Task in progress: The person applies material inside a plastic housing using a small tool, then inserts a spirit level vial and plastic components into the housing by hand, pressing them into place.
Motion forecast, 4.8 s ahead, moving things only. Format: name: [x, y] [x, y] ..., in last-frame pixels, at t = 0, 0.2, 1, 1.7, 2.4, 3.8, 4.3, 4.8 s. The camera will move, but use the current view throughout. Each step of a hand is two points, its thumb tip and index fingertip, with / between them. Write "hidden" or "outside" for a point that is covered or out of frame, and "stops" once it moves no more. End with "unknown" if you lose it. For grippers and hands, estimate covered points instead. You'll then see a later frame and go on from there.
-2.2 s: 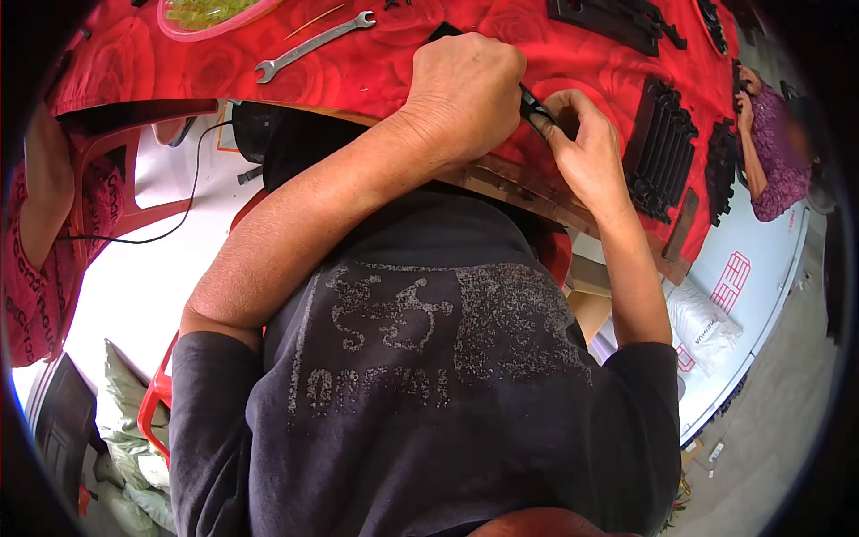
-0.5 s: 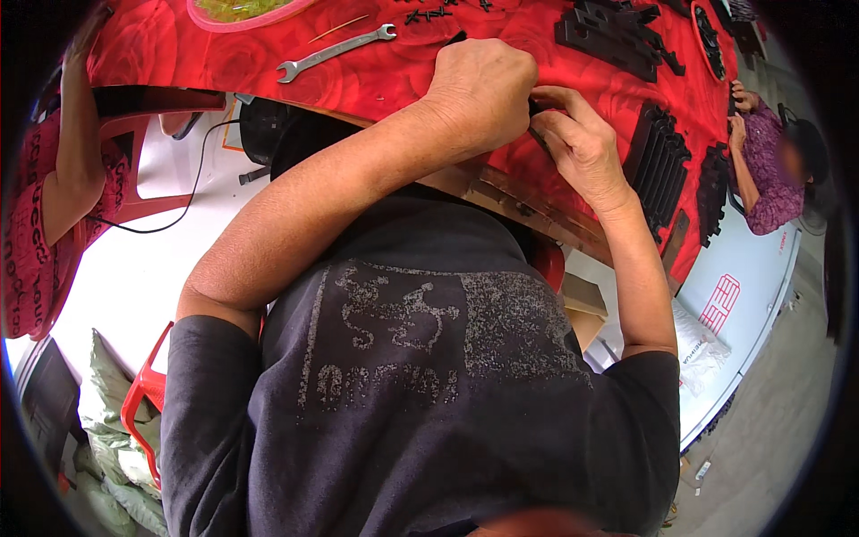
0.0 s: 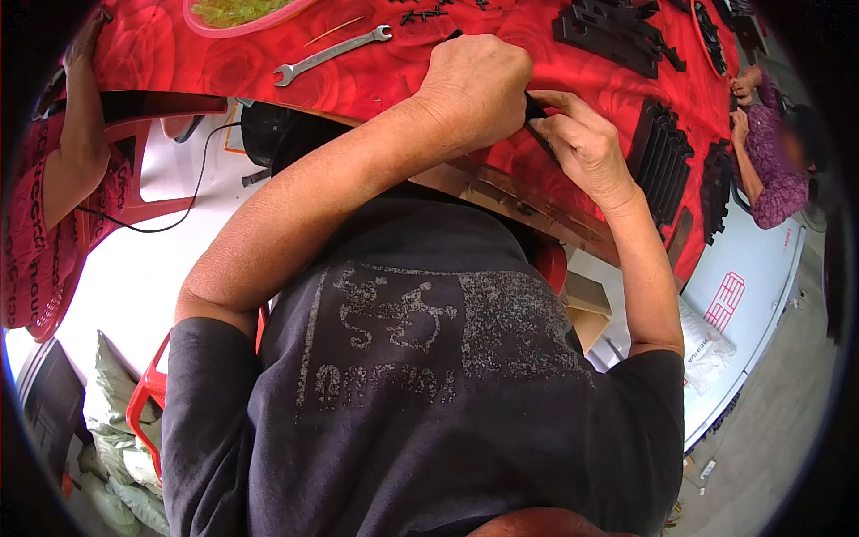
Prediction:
long black plastic housing: [517, 95] [515, 96] [511, 94] [525, 101] [556, 87] [565, 111] [572, 116] [573, 117]
left hand: [509, 92]/[497, 87] [508, 92]/[495, 86] [508, 95]/[493, 89] [519, 89]/[504, 81] [537, 124]/[517, 89] [543, 137]/[532, 150] [543, 137]/[537, 162] [541, 139]/[537, 169]
right hand: [538, 128]/[541, 121] [536, 126]/[538, 119] [519, 111]/[523, 94] [521, 111]/[515, 104] [546, 88]/[543, 85] [620, 93]/[572, 66] [623, 102]/[577, 73] [624, 106]/[575, 78]

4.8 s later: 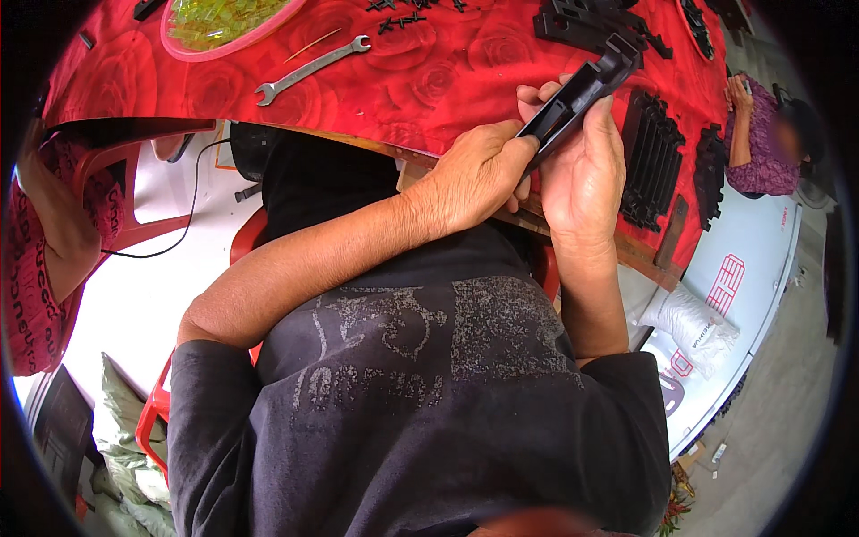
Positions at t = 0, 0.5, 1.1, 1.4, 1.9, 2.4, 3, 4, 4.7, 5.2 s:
long black plastic housing: [561, 114] [565, 116] [568, 126] [571, 131] [572, 141] [570, 142] [571, 150] [562, 150] [563, 145] [571, 153]
left hand: [530, 139]/[528, 169] [540, 136]/[530, 173] [548, 144]/[545, 188] [552, 140]/[543, 200] [560, 145]/[523, 228] [557, 145]/[531, 221] [549, 164]/[575, 177] [539, 171]/[569, 175] [545, 157]/[550, 188] [553, 175]/[559, 191]
right hand: [611, 100]/[561, 75] [613, 106]/[561, 80] [619, 118]/[563, 95] [621, 126]/[561, 100] [623, 142]/[561, 107] [615, 149]/[549, 112] [608, 161]/[540, 137] [579, 166]/[530, 129] [613, 147]/[538, 125] [628, 147]/[553, 120]

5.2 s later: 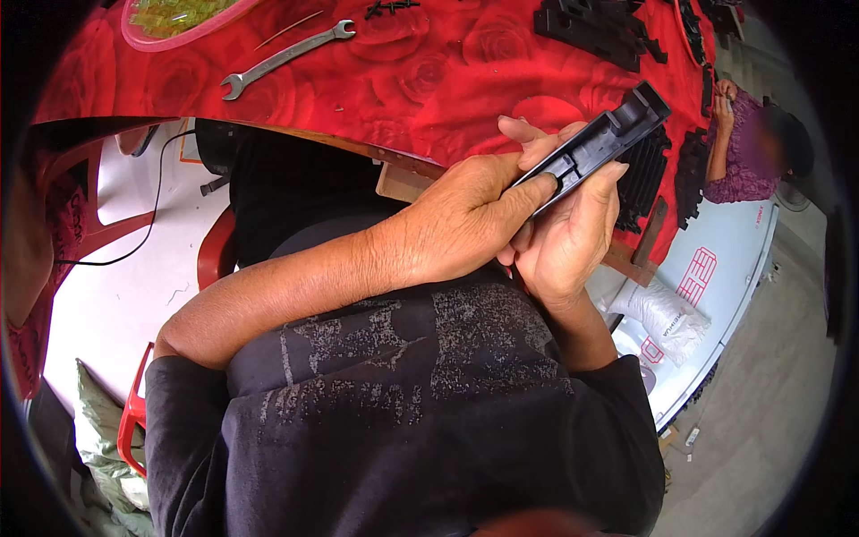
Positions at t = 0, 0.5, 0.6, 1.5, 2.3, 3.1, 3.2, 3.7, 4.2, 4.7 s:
long black plastic housing: [570, 164] [570, 166] [571, 167] [568, 162] [564, 179] [556, 209] [555, 208] [551, 211] [566, 205] [574, 203]
left hand: [551, 186]/[551, 199] [554, 180]/[540, 220] [553, 179]/[537, 221] [547, 168]/[544, 217] [543, 192]/[526, 239] [533, 225]/[519, 256] [531, 228]/[518, 259] [528, 226]/[520, 256] [542, 221]/[542, 227] [553, 218]/[551, 225]
right hand: [635, 166]/[555, 127] [635, 182]/[551, 139] [634, 181]/[550, 140] [627, 170]/[538, 137] [663, 175]/[573, 119] [638, 201]/[557, 148] [637, 202]/[555, 147] [634, 196]/[545, 151] [660, 187]/[576, 142] [667, 189]/[590, 140]

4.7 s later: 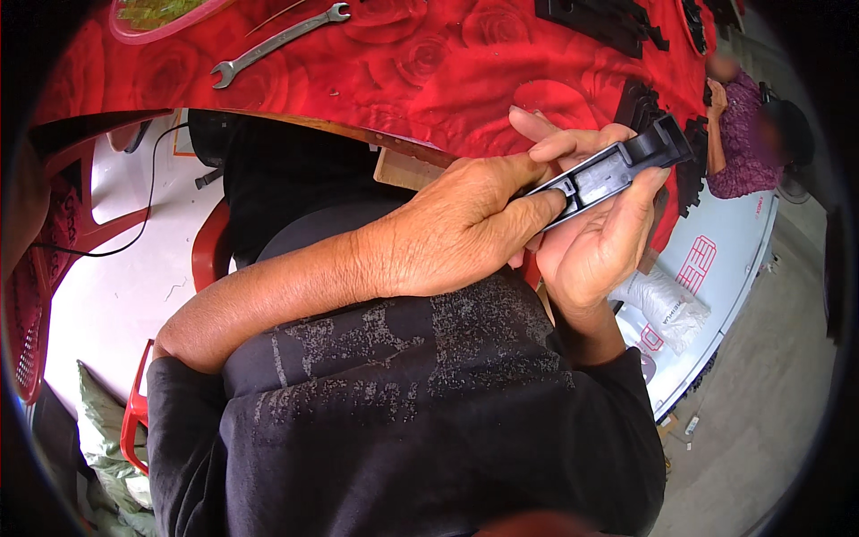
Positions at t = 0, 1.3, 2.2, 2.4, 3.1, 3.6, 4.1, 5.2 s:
long black plastic housing: [578, 188] [586, 200] [581, 204] [570, 182] [557, 172] [548, 149] [504, 65] [506, 84]
left hand: [557, 204]/[554, 210] [560, 213]/[560, 181] [558, 210]/[547, 258] [559, 201]/[547, 241] [519, 214]/[521, 211] [483, 220]/[489, 181] [476, 170]/[464, 155] [273, 57]/[262, 45]
right hand: [674, 175]/[595, 123] [678, 188]/[597, 138] [664, 196]/[574, 146] [658, 168]/[576, 127] [654, 133]/[587, 106] [654, 113]/[582, 82] [559, 42]/[503, 29] [518, 105]/[515, 71]

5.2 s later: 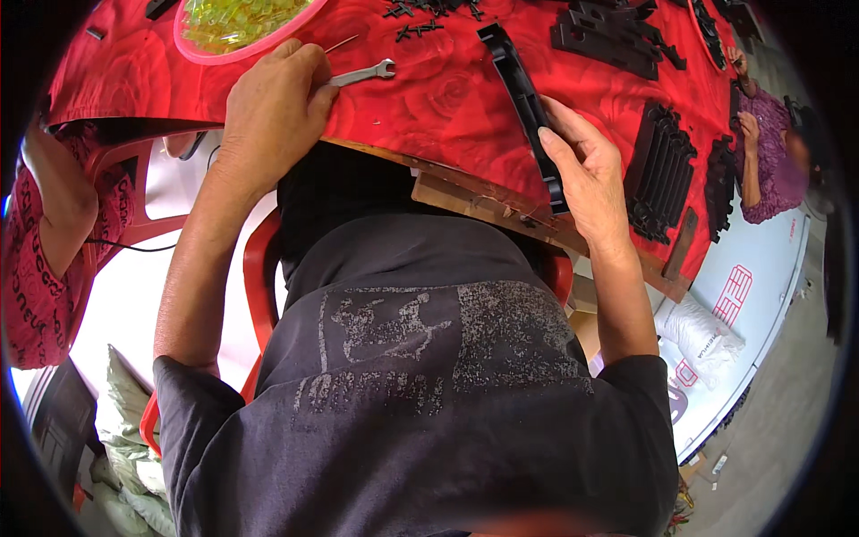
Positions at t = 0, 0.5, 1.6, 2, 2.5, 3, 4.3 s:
long black plastic housing: [530, 113] [525, 105] [505, 112] stops
silver open-end wrench: [336, 82] [348, 74] [428, 65] [430, 69] [435, 70] stops
left hand: [326, 86]/[316, 74] [339, 80]/[340, 68] [434, 77]/[436, 66] [432, 78]/[440, 70] stops
right hand: [541, 132]/[539, 101] [543, 128]/[535, 102] [530, 159]/[540, 139] [529, 153]/[532, 135] [523, 154]/[530, 136] [523, 154]/[531, 137] [518, 150]/[523, 135]

